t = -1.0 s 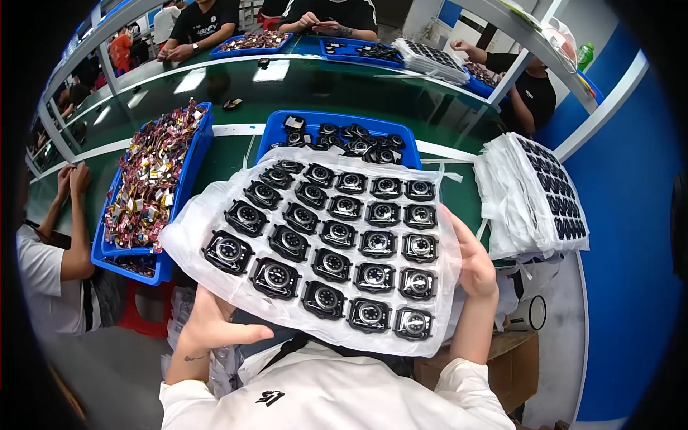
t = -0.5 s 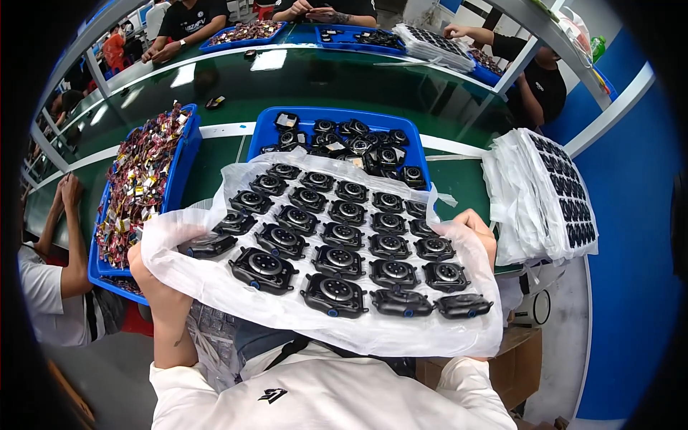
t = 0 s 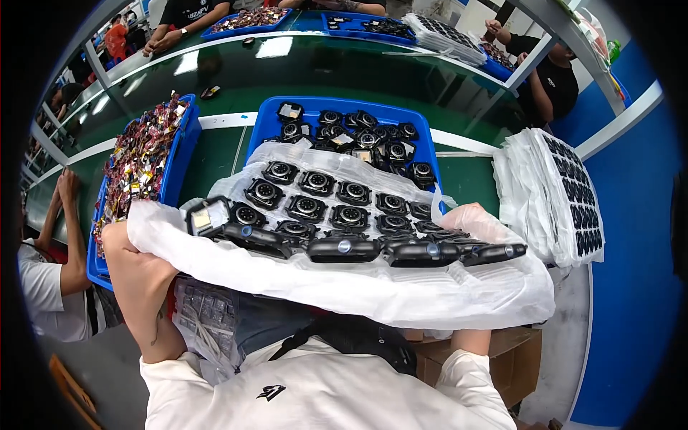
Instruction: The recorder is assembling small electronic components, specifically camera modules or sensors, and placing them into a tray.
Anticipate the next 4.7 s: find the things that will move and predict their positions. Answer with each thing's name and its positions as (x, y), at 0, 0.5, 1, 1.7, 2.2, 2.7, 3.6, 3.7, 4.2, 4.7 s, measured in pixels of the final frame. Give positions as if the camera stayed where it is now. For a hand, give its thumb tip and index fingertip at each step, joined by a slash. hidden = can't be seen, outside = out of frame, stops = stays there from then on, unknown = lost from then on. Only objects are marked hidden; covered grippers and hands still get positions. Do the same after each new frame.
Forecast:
white wrapping sheet: (339, 263) (340, 273) (375, 133) (376, 82) (400, 51) (580, 206) (483, 303) (481, 303) (469, 313) hidden
clear plastic tray: hidden hidden hidden (356, 179) (382, 131) (569, 290) (476, 371) (476, 373) hidden hidden
left hand: (187, 233)/(171, 232) (171, 226)/(143, 201) (234, 41)/(217, 48) (286, 87)/(284, 100) outside/(289, 17) (525, 112)/(552, 107) (450, 312)/(460, 280) (451, 326)/(458, 303) (388, 189)/(392, 170) (242, 86)/(255, 93)
right hand: (445, 249)/(444, 240) (455, 250)/(455, 241) (462, 156)/(461, 147) (457, 139)/(450, 143) (514, 105)/(505, 91) (603, 343)/(607, 331) (474, 371)/(483, 373) (465, 339)/(475, 337) (501, 240)/(498, 233) (374, 83)/(371, 75)

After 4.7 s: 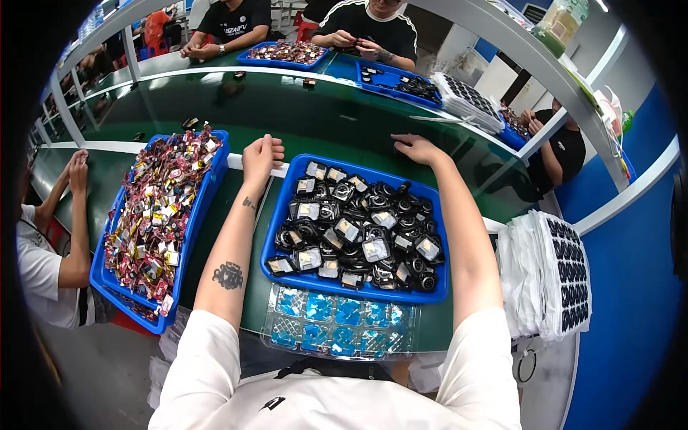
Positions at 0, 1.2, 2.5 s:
left hand: (270, 131)/(281, 140) (320, 142)/(321, 134) (243, 341)/(242, 342)
right hand: (394, 148)/(392, 138) (345, 291)/(340, 275) (157, 222)/(139, 193)

